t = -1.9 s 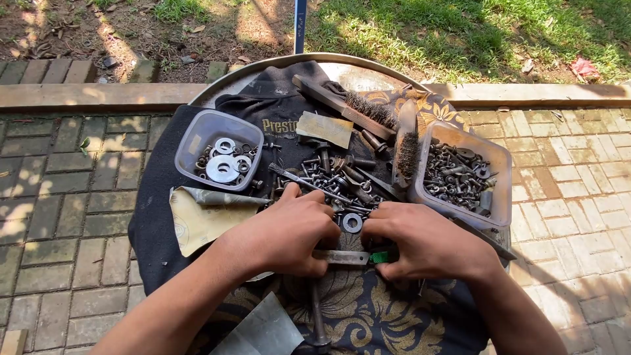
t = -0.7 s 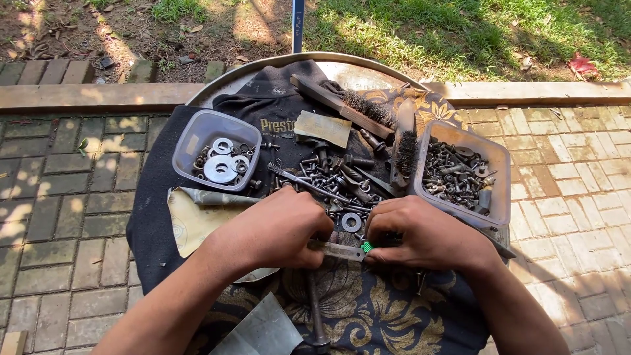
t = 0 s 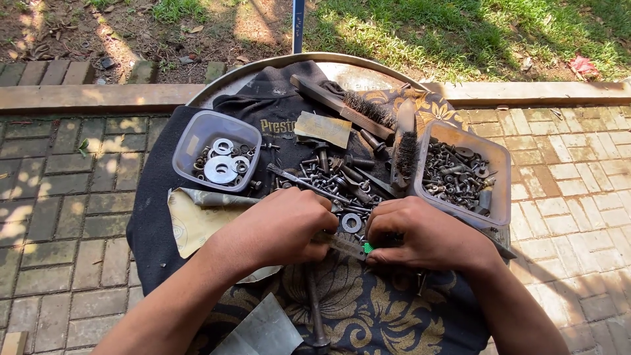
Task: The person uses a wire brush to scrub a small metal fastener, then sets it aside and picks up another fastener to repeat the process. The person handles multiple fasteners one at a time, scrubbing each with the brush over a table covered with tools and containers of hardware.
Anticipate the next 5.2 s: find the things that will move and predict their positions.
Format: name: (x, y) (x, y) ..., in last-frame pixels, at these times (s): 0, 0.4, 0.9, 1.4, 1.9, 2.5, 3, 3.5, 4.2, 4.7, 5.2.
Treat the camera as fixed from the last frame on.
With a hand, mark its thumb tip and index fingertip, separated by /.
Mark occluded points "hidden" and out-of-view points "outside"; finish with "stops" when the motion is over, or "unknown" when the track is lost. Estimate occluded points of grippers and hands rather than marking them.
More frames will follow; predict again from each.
green and metal utility knife: (365, 248) (366, 249) (368, 246) (373, 229) (369, 236) (368, 237) (370, 233) (366, 242) (364, 223) stops
left hand: (322, 244)/(323, 236) (326, 241)/(322, 234) (327, 237)/(322, 230) (331, 230)/(322, 222) (320, 225)/(315, 217) (319, 236)/(318, 220) (340, 230)/(332, 227) (337, 235)/(327, 234) (335, 226)/(325, 224) (328, 224)/(318, 224) (334, 224)/(324, 224)
right hand: (368, 253)/(374, 250) (369, 254)/(372, 251) (382, 256)/(373, 243) (376, 240)/(375, 230) (374, 236)/(360, 228) (374, 234)/(355, 231) (377, 237)/(361, 234) (369, 240)/(358, 241) (372, 225)/(358, 222) (370, 223)/(352, 218) (371, 228)/(348, 216)

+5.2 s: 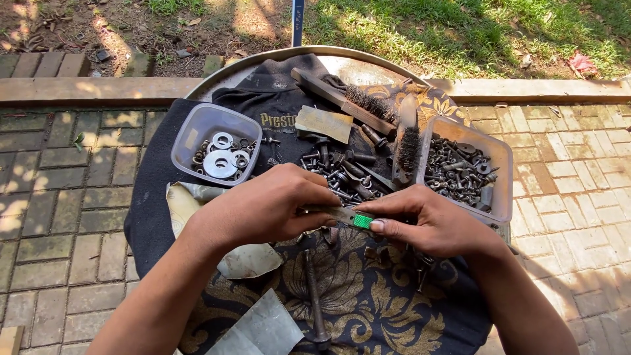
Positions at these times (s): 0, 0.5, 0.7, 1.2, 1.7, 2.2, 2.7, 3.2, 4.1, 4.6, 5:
green and metal utility knife: (364, 221) (367, 220) (367, 221) (366, 227) (364, 228) (363, 224) (362, 223) (364, 221) (367, 219) (355, 226) (355, 240)
left hand: (335, 219)/(326, 220) (338, 218)/(326, 222) (340, 219)/(328, 224) (343, 227)/(337, 233) (340, 229)/(340, 233) (337, 227)/(338, 229) (337, 226)/(334, 221) (337, 227)/(338, 224) (323, 217)/(330, 214) (322, 223)/(328, 217) (315, 232)/(320, 225)
right hand: (372, 223)/(350, 211) (384, 215)/(359, 217) (383, 216)/(358, 222) (378, 223)/(351, 231) (374, 221)/(348, 229) (375, 214)/(348, 213) (368, 216)/(356, 222) (362, 222)/(359, 224) (356, 222)/(347, 216) (358, 237)/(341, 219) (342, 253)/(340, 239)

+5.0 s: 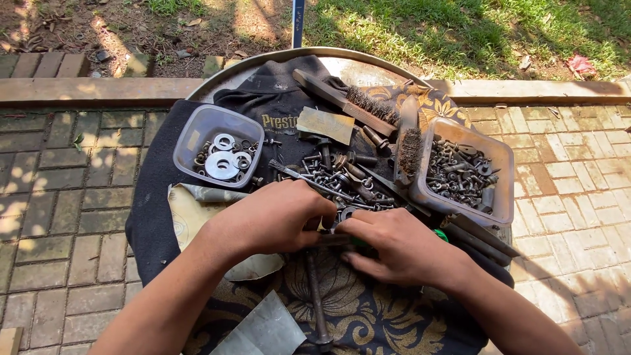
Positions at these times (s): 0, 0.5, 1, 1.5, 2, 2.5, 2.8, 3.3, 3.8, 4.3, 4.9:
green and metal utility knife: (357, 242) (364, 232) (375, 239) (371, 234) (367, 269) (366, 266) (367, 268) (370, 258) (367, 266) (369, 253) (358, 277)
left hand: (317, 234)/(322, 227) (319, 217)/(328, 224) (333, 220)/(344, 228) (342, 233)/(340, 220) (309, 261)/(324, 236) (310, 260)/(326, 234) (310, 260)/(326, 236) (309, 253)/(327, 236) (311, 258)/(328, 236) stops
right hand: (344, 255)/(342, 240) (363, 238)/(337, 223) (360, 246)/(344, 237) (352, 234)/(345, 241) (343, 279)/(333, 273) (342, 275)/(335, 271) (342, 278)/(335, 274) (343, 266)/(329, 260) (340, 279)/(335, 276) (348, 261)/(345, 258) (334, 298)/(332, 286)

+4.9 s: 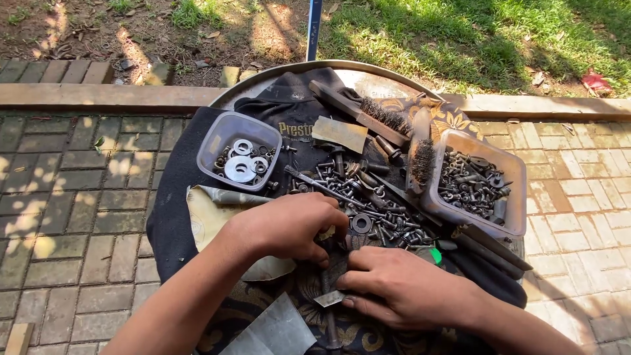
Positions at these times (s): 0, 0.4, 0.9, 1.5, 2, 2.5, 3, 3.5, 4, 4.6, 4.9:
green and metal utility knife: (369, 282) (369, 292) (375, 283) (375, 279) (372, 284) (374, 273) (377, 295) (380, 278) (379, 300) (386, 244) (375, 214)
long rusty bolt: (327, 299) (327, 296) (331, 303) (332, 298) (339, 298) (342, 297) (337, 290) (334, 299) stops
left hand: (322, 265)/(339, 239) (322, 267)/(338, 241) (324, 263)/(334, 257) (316, 264)/(331, 263) (321, 263)/(333, 254) (321, 261)/(331, 256) (321, 262)/(333, 256) (316, 262)/(329, 261) (316, 262)/(327, 261) (329, 231)/(337, 233) (323, 229)/(326, 224)
right hand: (345, 302)/(343, 290) (340, 310)/(353, 298) (352, 299)/(368, 291) (349, 293)/(369, 284) (348, 300)/(354, 295) (349, 287)/(366, 282) (355, 319)/(361, 311) (356, 297)/(364, 293) (356, 325)/(370, 315) (367, 257)/(365, 245) (375, 226)/(372, 211)

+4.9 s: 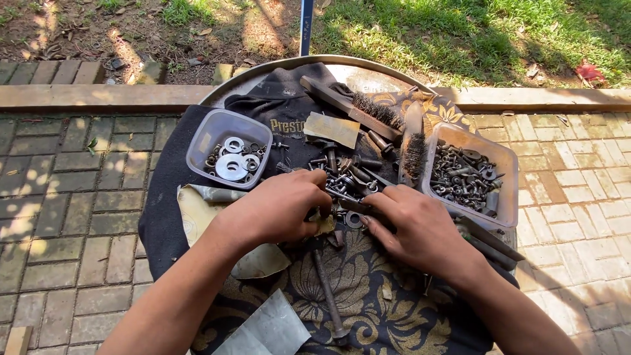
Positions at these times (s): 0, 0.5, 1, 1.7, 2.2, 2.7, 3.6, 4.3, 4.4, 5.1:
green and metal utility knife: (367, 209) (400, 224) stops
long rusty bolt: (327, 291) (327, 291) (327, 291) (324, 285) (325, 281) (324, 283) (320, 279) stops
small dark sandpaper scrap: (337, 239) (337, 239) (340, 262) (335, 259) (329, 254) (326, 259) (322, 258) (321, 266) stops
left hand: (316, 225)/(319, 220) (322, 230)/(321, 220) (320, 240)/(324, 223) (315, 248)/(328, 252) (307, 244)/(320, 244) (306, 241)/(318, 243) (308, 228)/(325, 246) (296, 236)/(314, 246) stops
right hand: (368, 221)/(365, 206) (345, 247)/(347, 235) (339, 274)/(350, 270) (338, 273)/(336, 262) (334, 273)/(326, 271) (330, 283)/(323, 276) (344, 292)/(318, 291) (327, 292)/(312, 284) (334, 300)/(316, 295) (329, 301)/(312, 291)

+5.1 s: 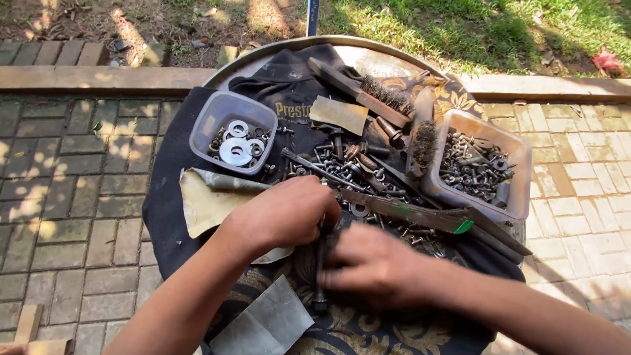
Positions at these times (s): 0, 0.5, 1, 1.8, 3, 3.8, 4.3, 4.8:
long rusty bolt: (321, 268) (322, 267) (327, 268) (330, 268) (337, 270) (334, 272) (332, 257) (337, 271)
small dark sandpaper scrap: (327, 255) (328, 246) (332, 241) (335, 238) (337, 245) (336, 248) (331, 278) (337, 244)
left hand: (299, 223)/(322, 233) (306, 225)/(326, 231) (310, 227)/(325, 233) (326, 235)/(335, 235) (334, 234)/(340, 226) (325, 228)/(334, 227) stops
right hand: (334, 288)/(317, 277) (333, 268)/(319, 261) (341, 258)/(326, 252) (353, 256)/(328, 253) (363, 265)/(335, 261) (353, 273)/(334, 264) (337, 294)/(328, 292) (349, 264)/(334, 256)

